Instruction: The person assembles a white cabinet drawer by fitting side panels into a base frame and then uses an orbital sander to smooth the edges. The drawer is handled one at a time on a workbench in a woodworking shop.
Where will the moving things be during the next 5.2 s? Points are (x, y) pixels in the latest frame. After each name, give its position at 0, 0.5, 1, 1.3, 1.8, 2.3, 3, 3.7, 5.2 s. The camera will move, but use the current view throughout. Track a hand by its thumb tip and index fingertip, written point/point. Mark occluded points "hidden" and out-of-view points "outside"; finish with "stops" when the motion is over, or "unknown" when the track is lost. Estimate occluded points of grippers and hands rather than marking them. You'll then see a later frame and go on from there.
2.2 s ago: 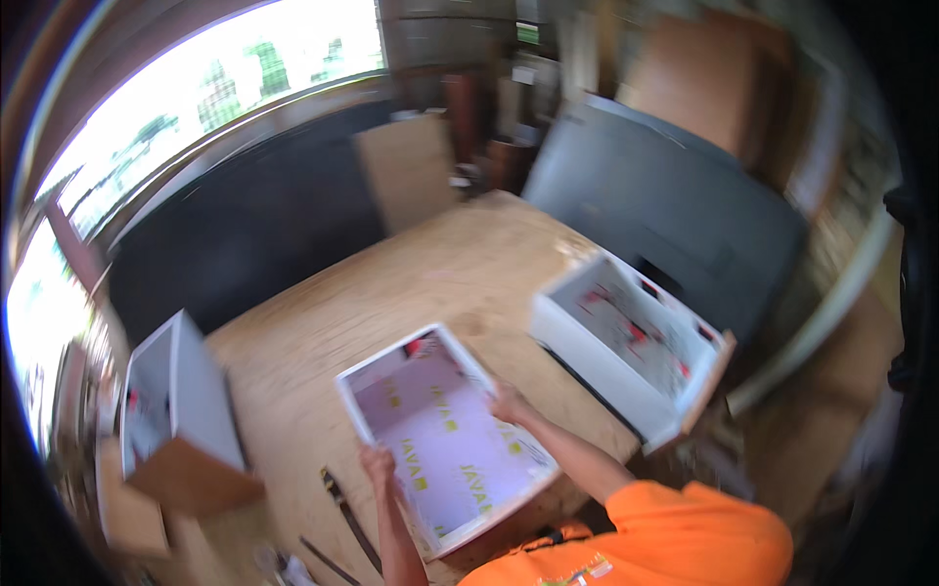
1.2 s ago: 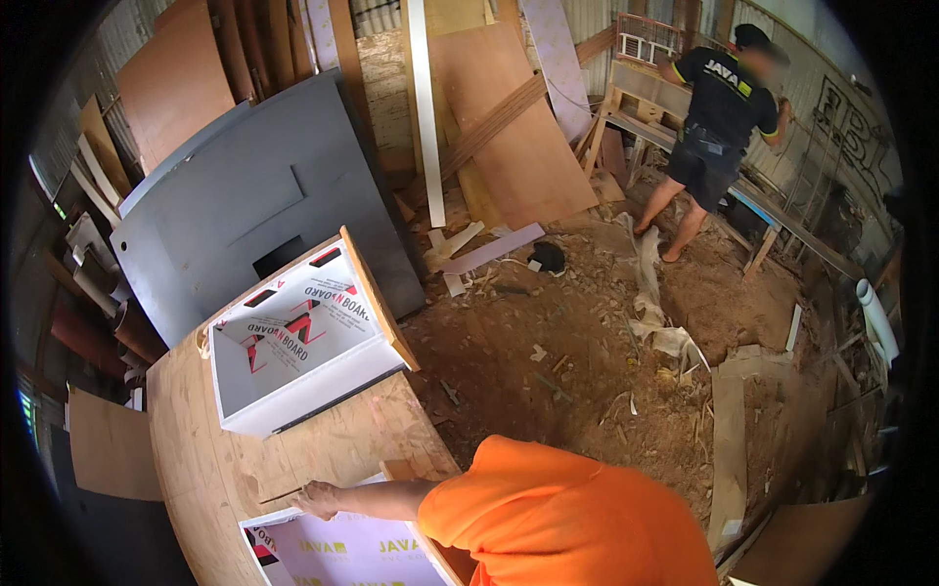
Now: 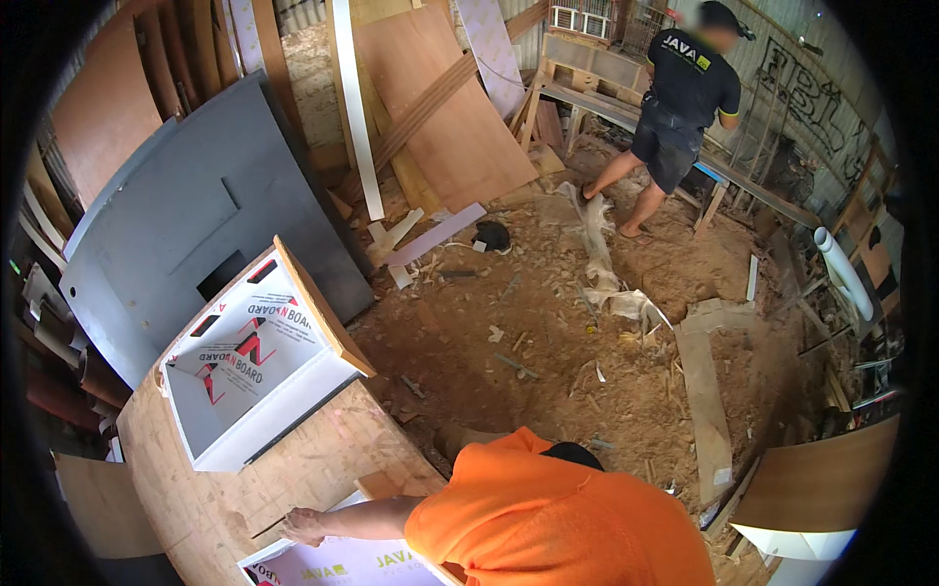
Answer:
white drawer with lilac JAVA-printed bottom: (346, 563) (346, 562) (345, 562) (345, 563) (345, 563) (346, 565) (362, 573) (357, 573) (349, 566)
left hand: (279, 524)/(280, 517) (279, 527)/(283, 521) (279, 536)/(287, 532) (278, 533)/(281, 525) (277, 529)/(276, 519) (285, 530)/(284, 525) outside outside (430, 574)/outside
right hand: (307, 539)/(290, 531) (310, 537)/(290, 529) (309, 539)/(289, 530) (310, 538)/(289, 529) (310, 539)/(289, 530) (311, 540)/(289, 531) (318, 528)/(307, 526) (304, 526)/(289, 513) (298, 507)/(279, 497)

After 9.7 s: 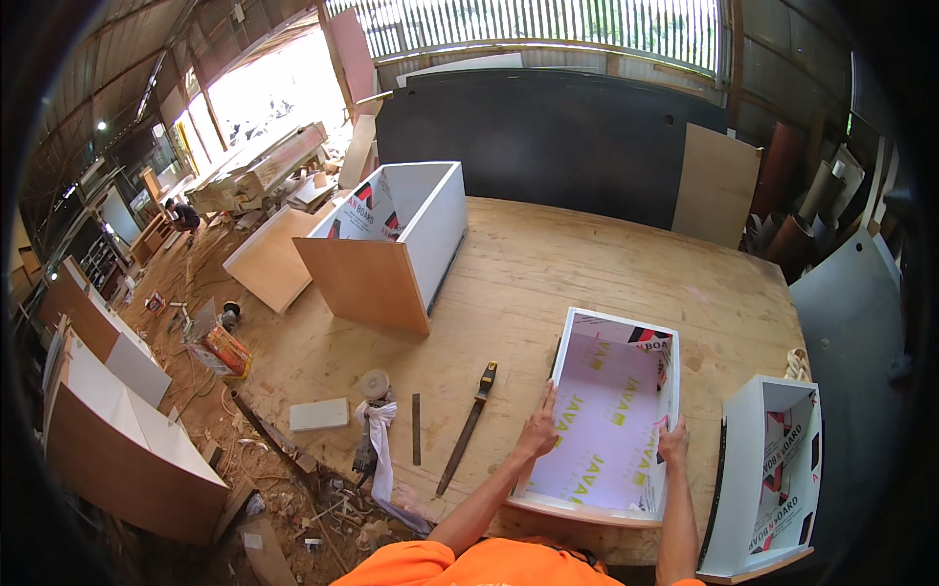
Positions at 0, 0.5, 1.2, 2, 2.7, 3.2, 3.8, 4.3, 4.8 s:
left hand: (549, 423)/(553, 383) (548, 422)/(551, 383) (548, 419)/(551, 383) (549, 419)/(551, 385) (546, 415)/(550, 385) (544, 416)/(549, 384) (543, 415)/(549, 384) (555, 418)/(562, 392) (659, 499)/(636, 504)

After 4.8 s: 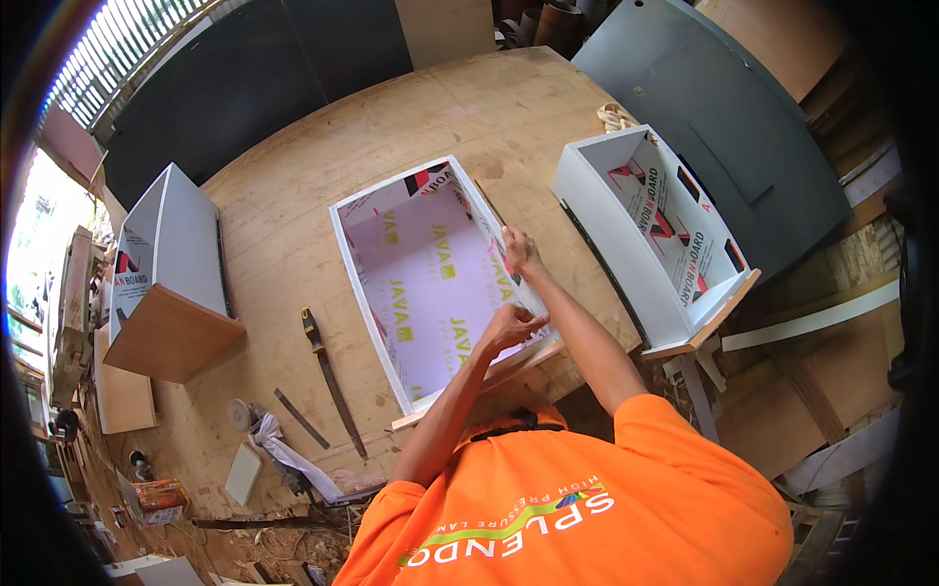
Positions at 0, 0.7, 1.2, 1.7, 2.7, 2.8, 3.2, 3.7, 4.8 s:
clear printed protective film strip: (502, 261) (502, 261) (499, 273) (499, 271) (503, 261) (502, 262) (498, 267) (496, 271) (457, 263)
left hand: (550, 316)/(533, 333) (537, 313)/(533, 322) (528, 318)/(518, 326) (520, 319)/(514, 323) (536, 296)/(526, 304) (534, 295)/(530, 303) (521, 308)/(516, 316) (517, 302)/(512, 310) (464, 296)/(470, 301)

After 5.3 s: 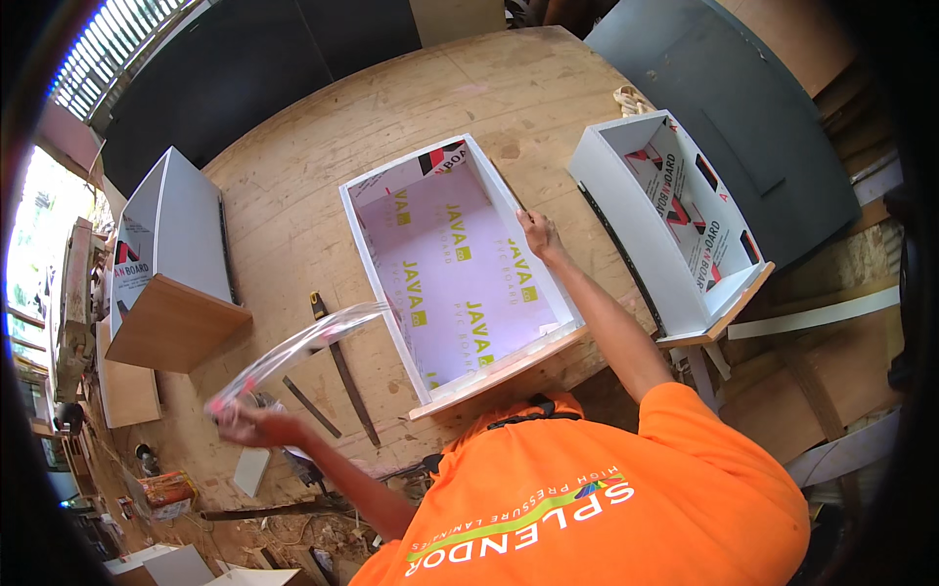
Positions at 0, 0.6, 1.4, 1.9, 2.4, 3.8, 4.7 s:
clear printed protective film strip: (293, 349) (283, 377) stops
clear printed protective film strip: hidden hidden hidden hidden (513, 352) (150, 359) hidden
left hand: (228, 402)/(219, 405) (330, 351)/(314, 342) (379, 274)/(358, 260) (538, 314)/(522, 331) (557, 329)/(542, 343) (122, 438)/(120, 452) (446, 482)/(455, 492)

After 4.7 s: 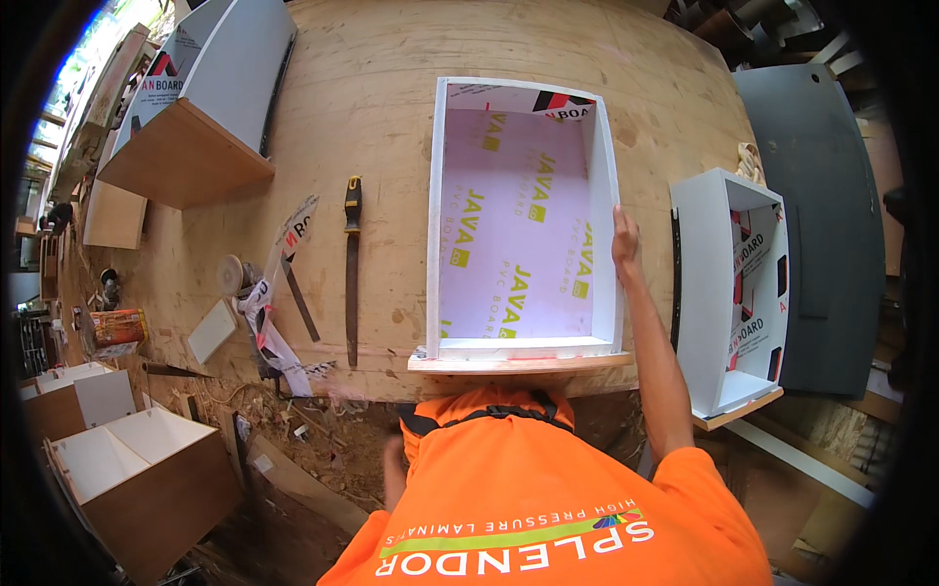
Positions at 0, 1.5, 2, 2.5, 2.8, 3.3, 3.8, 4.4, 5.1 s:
left hand: (396, 416)/(400, 429) (442, 184)/(428, 187) (442, 182)/(425, 179) (458, 201)/(439, 153) (458, 211)/(440, 162) (453, 222)/(433, 169) (456, 223)/(435, 165) (457, 225)/(431, 170) (457, 227)/(433, 173)
right hand: (618, 204)/(605, 215) (609, 205)/(605, 216) (592, 214)/(607, 210) (594, 212)/(607, 210) (595, 211)/(621, 185) (591, 215)/(617, 174) (590, 220)/(621, 177) (595, 216)/(635, 177) (588, 223)/(624, 179)

